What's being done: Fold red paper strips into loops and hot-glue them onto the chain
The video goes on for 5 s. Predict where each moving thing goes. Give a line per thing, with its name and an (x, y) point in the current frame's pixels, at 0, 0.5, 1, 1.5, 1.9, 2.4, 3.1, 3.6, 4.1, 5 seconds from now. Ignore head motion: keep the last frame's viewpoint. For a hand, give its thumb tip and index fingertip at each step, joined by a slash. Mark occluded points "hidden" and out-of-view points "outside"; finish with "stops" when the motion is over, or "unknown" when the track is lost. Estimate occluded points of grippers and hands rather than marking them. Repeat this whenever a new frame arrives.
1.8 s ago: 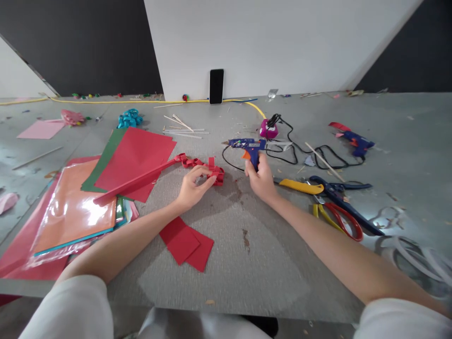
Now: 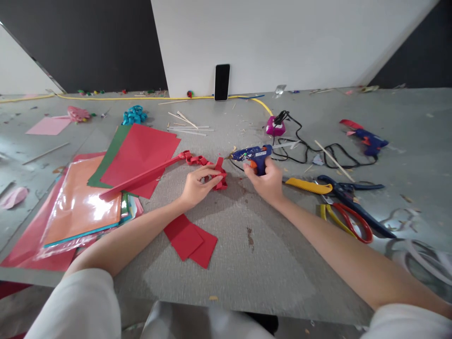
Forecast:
blue hot glue gun: (256, 155) (252, 156) (252, 156) (252, 156) (252, 156) (253, 156) (254, 155) (253, 152) (241, 157) (246, 157)
right hand: (245, 166)/(254, 168) (243, 167)/(254, 171) (244, 167)/(252, 170) (245, 166)/(251, 168) (246, 166)/(250, 168) (247, 166)/(251, 169) (248, 165)/(253, 169) (246, 162)/(253, 165) (229, 162)/(229, 160) (228, 167)/(230, 170)

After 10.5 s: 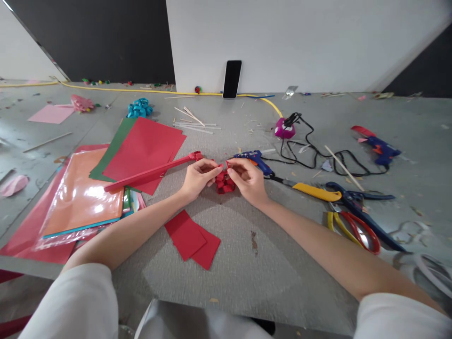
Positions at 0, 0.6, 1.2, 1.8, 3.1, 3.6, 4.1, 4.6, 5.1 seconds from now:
left hand: (224, 167)/(217, 167) (224, 168)/(220, 171) (225, 168)/(220, 171) (224, 168)/(218, 170) (225, 169)/(220, 170) (225, 171)/(219, 168) (225, 172)/(220, 168) (223, 170)/(220, 168) (220, 167)/(210, 161)
right hand: (228, 170)/(227, 164) (229, 170)/(225, 166) (229, 170)/(225, 168) (229, 170)/(225, 169) (226, 173)/(224, 173) (228, 176)/(222, 172) (228, 178)/(220, 174) (230, 181)/(220, 180) (226, 178)/(221, 175)

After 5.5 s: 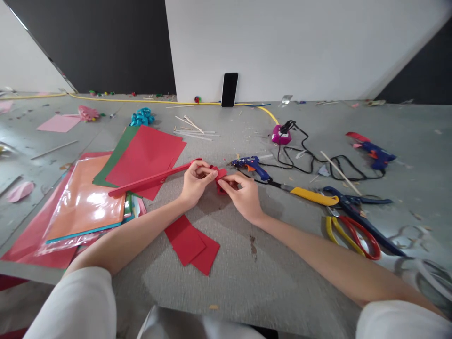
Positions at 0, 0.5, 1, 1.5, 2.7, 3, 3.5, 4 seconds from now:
left hand: (218, 172)/(208, 169) (222, 175)/(211, 171) (223, 176)/(212, 171) (225, 179)/(215, 173) (220, 177)/(210, 174) (215, 175)/(212, 171) (221, 178)/(218, 181) (220, 177)/(219, 181)

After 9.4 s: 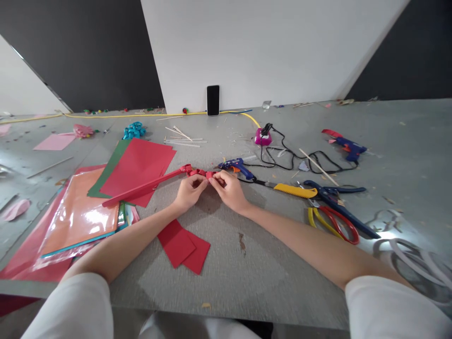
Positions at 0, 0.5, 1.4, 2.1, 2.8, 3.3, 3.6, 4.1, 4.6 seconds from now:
red paper loop chain: (208, 174) (207, 174) (207, 175) (209, 177) (207, 180) (205, 185) (208, 180) (210, 200) (212, 199)
small red paper rectangle: (176, 244) (176, 244) (176, 244) (176, 244) (174, 247) (180, 254) (200, 198) (224, 177) (221, 179)
small red paper rectangle: (198, 255) (198, 255) (198, 255) (198, 255) (196, 266) (202, 266) (193, 254) stops
left hand: (210, 180)/(207, 184) (209, 180)/(207, 183) (209, 180)/(207, 184) (208, 179)/(206, 184) (195, 174)/(192, 180) (198, 174)/(196, 186) (215, 192)/(209, 197) (215, 186)/(212, 180) (211, 180)/(208, 184)
right hand: (209, 178)/(214, 185) (211, 178)/(213, 183) (211, 178)/(211, 183) (208, 186)/(208, 184) (191, 261)/(179, 256) (198, 256)/(192, 259) (220, 191)/(218, 188) (238, 175)/(240, 176) (234, 177)/(235, 177)

